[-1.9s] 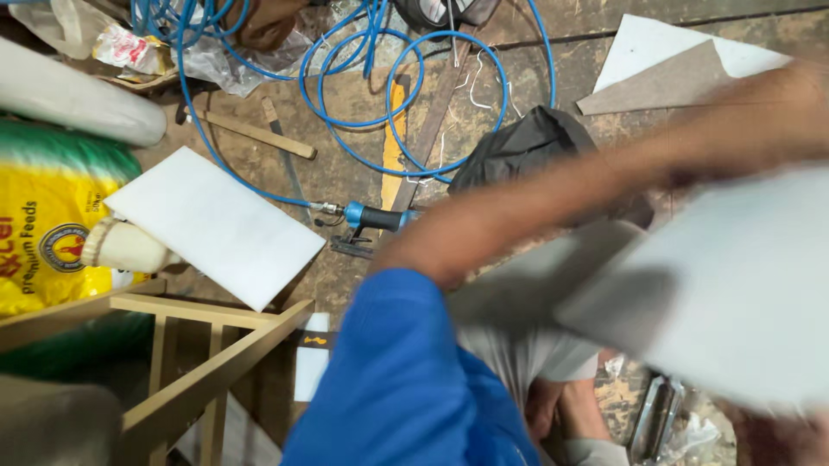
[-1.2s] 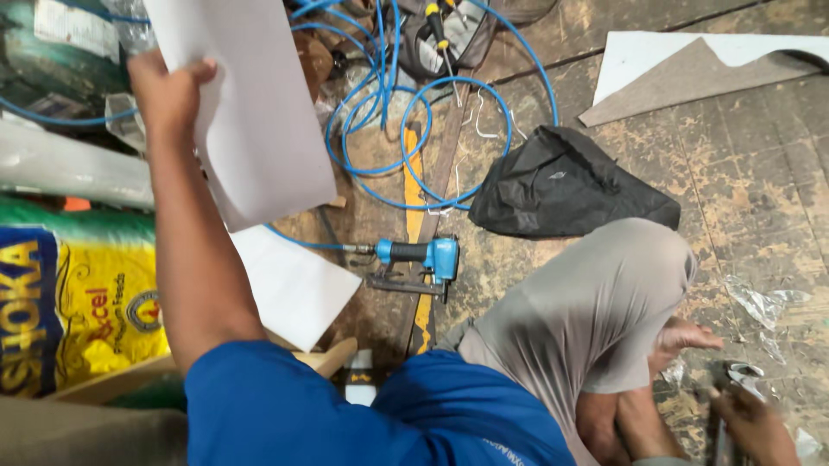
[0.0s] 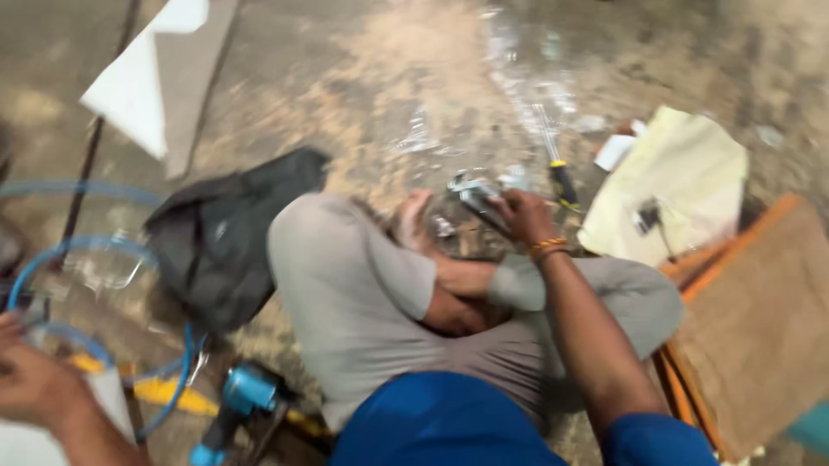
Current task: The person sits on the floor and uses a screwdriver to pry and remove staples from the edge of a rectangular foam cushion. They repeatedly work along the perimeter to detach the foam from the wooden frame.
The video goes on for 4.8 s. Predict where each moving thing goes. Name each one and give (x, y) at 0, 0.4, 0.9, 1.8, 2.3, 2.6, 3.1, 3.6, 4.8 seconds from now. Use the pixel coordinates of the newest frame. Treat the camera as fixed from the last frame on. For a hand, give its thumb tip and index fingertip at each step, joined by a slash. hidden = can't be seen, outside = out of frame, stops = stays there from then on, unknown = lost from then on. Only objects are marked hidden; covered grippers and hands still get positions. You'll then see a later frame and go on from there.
cream cushion with plywood base: hidden outside outside outside outside outside outside (567, 10) (356, 83)
black and yellow screwdriver: (557, 168) (557, 168) (557, 168) (557, 168) (557, 168) (557, 168) (557, 168) (557, 168) (542, 155)
right hand: (498, 202)/(505, 207) (511, 155)/(498, 166) outside (807, 51)/(792, 50) (561, 19)/(558, 19) outside outside (681, 48)/(658, 41) (537, 177)/(557, 178)

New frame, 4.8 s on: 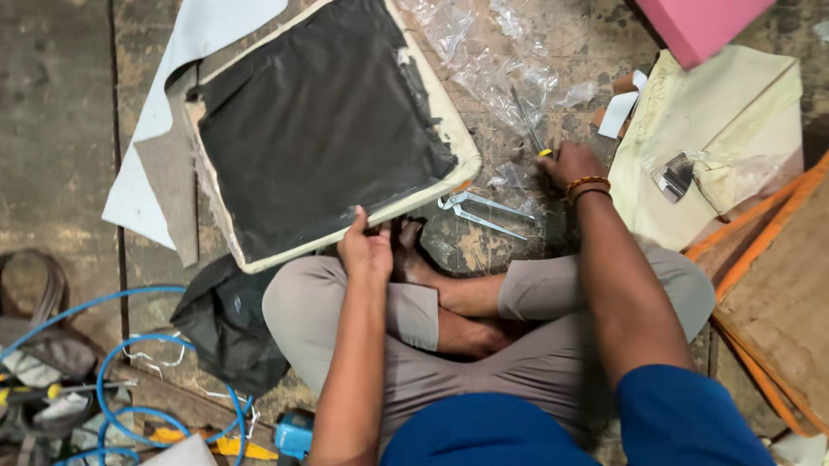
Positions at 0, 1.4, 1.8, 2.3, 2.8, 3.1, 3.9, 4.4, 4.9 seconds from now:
cream cushion with plywood base: (330, 129) (367, 139) (376, 150) (361, 147) (324, 124) (304, 131) (289, 135) (298, 134) (299, 117)
black and yellow screwdriver: (536, 137) (488, 139) (490, 138) (494, 139) (507, 142) (521, 141) (336, 127) (332, 128) (329, 135)
black backing fabric: (324, 129) (322, 137) (303, 150) (157, 162) (183, 228) (179, 226) (194, 239) (205, 245) (205, 249)
left hand: (361, 212)/(356, 207) (434, 190)/(432, 187) (349, 217)/(352, 210) (106, 209)/(91, 208) (203, 174)/(183, 159) (253, 116)/(190, 83) (260, 146)/(258, 143) (292, 191)/(278, 177) (304, 255)/(304, 252)
right hand: (540, 158)/(562, 152) (471, 164)/(492, 146) (473, 163)/(492, 146) (477, 168)/(489, 154) (486, 171)/(499, 159) (497, 169)/(511, 162) (320, 168)/(342, 152) stops

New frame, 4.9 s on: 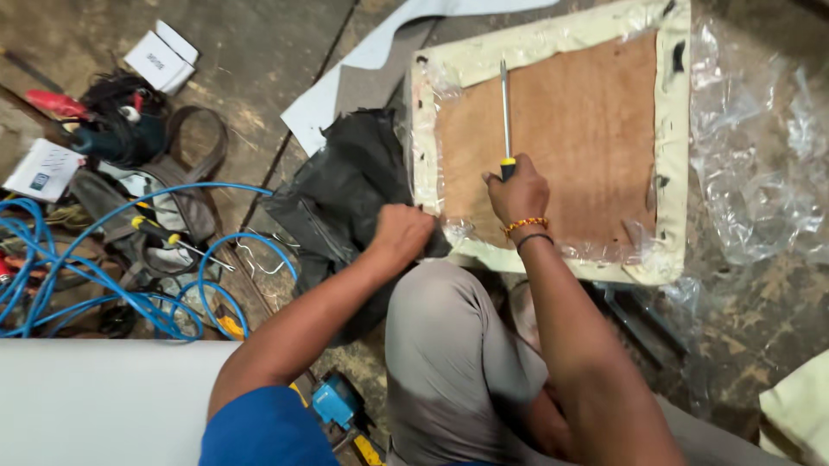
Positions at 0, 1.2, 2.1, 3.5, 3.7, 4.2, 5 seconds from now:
cream cushion with plywood base: (551, 142) (548, 148) (548, 150) (551, 155) (552, 159) (541, 150) (528, 149)
black and yellow screwdriver: (506, 140) (509, 144) (504, 144) (516, 151) (514, 150) (565, 152) (730, 231)
black backing fabric: (343, 188) (351, 205) (349, 213) (367, 241) (361, 267) (222, 190) (295, 219)
left hand: (421, 240)/(421, 237) (425, 263)/(420, 253) (417, 272)/(409, 274) (433, 289)/(423, 294) (384, 325)/(377, 331) (319, 184)/(289, 161) (432, 230)/(421, 219)
right hand: (485, 174)/(512, 169) (486, 177)/(514, 175) (487, 178)/(511, 173) (497, 179)/(518, 174) (500, 180)/(517, 174) (540, 188)/(555, 184) (675, 237)/(694, 236)

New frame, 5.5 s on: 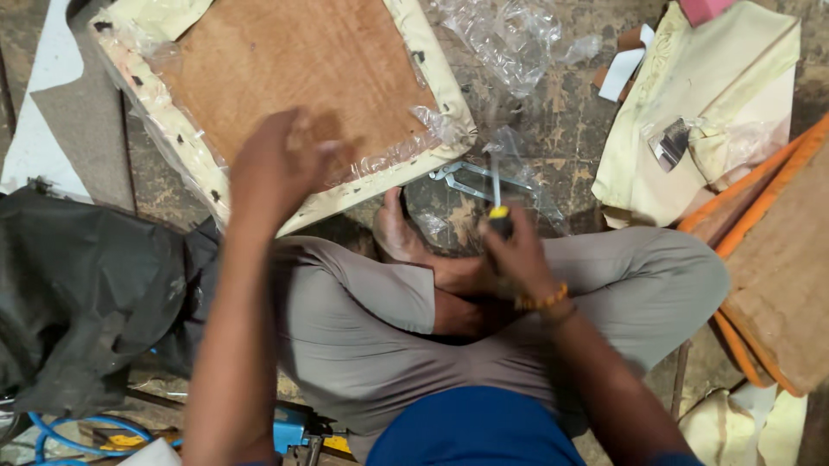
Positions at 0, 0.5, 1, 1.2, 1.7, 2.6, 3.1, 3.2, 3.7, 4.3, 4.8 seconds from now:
cream cushion with plywood base: (291, 84) (297, 75) (290, 74) (279, 78) (349, 29) (355, 80) (358, 106) (361, 121) (360, 128) (362, 133) (367, 141)
black and yellow screwdriver: (497, 201) (544, 194) (491, 44) (424, 35) (488, 34) (534, 172) (518, 204) (506, 243) (485, 268) stops
left hand: (330, 150)/(293, 116) (463, 150)/(471, 113) (451, 170)/(460, 143) (429, 196)/(436, 173) (414, 237)/(419, 224) (458, 188)/(444, 180) (385, 191)/(394, 185) (390, 209)/(405, 202) (454, 226)/(412, 202) (448, 214)/(393, 188) (448, 215)/(395, 187)
right hand: (481, 221)/(491, 207) (532, 223)/(543, 192) (467, 88)/(481, 82) (403, 67)/(412, 56) (433, 97)/(457, 74) (507, 195)/(517, 192) (512, 237)/(513, 227) (509, 278)/(510, 249) (500, 292)/(486, 267) stops

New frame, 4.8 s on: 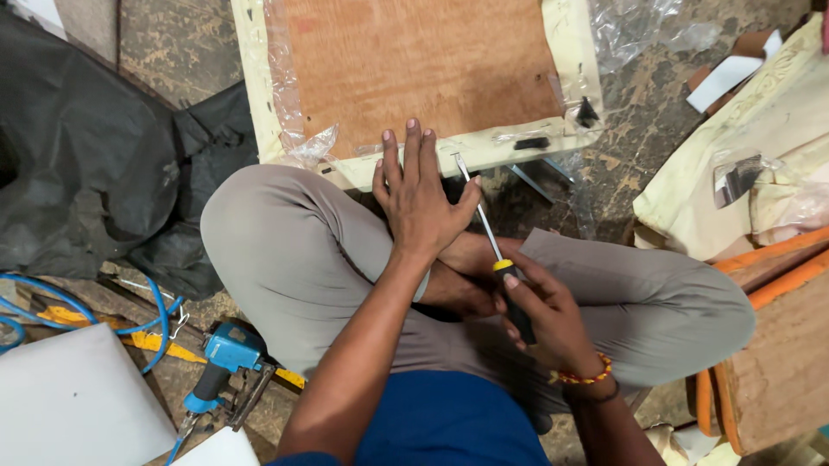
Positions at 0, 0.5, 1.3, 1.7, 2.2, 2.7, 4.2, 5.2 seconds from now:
cream cushion with plywood base: (414, 65) (417, 77) (416, 65) (414, 69) (414, 65) (410, 60) (411, 46) (406, 34)
black and yellow screwdriver: (497, 254) (496, 253) (484, 235) (495, 242) (486, 241) (476, 218) (466, 225) (459, 214)
left hand: (474, 182)/(426, 131) (470, 184)/(427, 135) (474, 176)/(421, 128) (482, 184)/(423, 131) (478, 181)/(421, 126) (472, 169)/(418, 114) (458, 166)/(373, 99) (455, 162)/(373, 92)
right hand: (510, 282)/(498, 253) (505, 279)/(494, 256) (492, 266)/(490, 233) (516, 265)/(497, 243) (496, 268)/(488, 240) (479, 253)/(481, 222) (480, 247)/(468, 222) (468, 248)/(467, 215)

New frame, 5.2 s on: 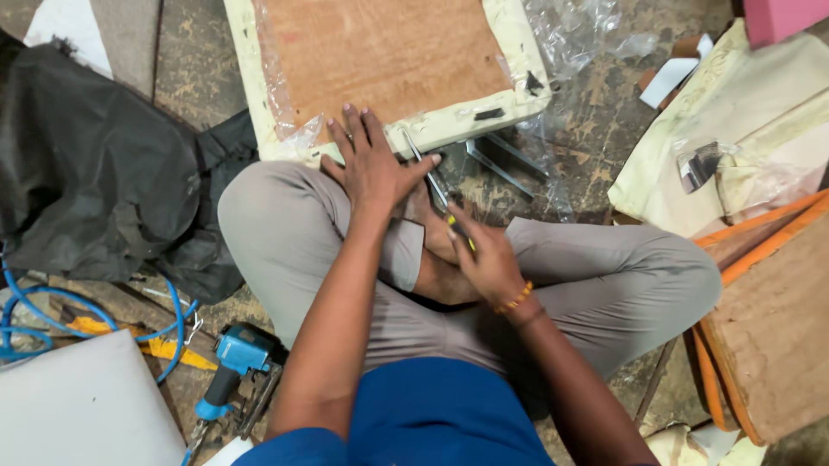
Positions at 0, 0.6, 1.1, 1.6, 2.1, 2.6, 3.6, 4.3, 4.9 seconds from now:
cream cushion with plywood base: (386, 54) (382, 61) (378, 70) (377, 68) (380, 80) (378, 81) (378, 81) (376, 67) (386, 75)
black and yellow screwdriver: (446, 207) (494, 206) (480, 185) (505, 198) (475, 196) (493, 193) (481, 199) (477, 196) (448, 209)
left hand: (439, 163)/(364, 108) (458, 152)/(456, 148) (441, 136)/(442, 129) (449, 133)/(447, 126) (450, 134)/(446, 127) (452, 133)/(450, 126) (453, 127)/(449, 121) (447, 127)/(444, 119) (388, 169)/(394, 169)
right hand: (456, 238)/(453, 207) (511, 222)/(497, 204) (489, 217)/(493, 192) (518, 212)/(506, 191) (470, 224)/(478, 197) (505, 207)/(491, 190) (483, 215)/(480, 194) (490, 212)/(481, 188) (464, 240)/(460, 205)

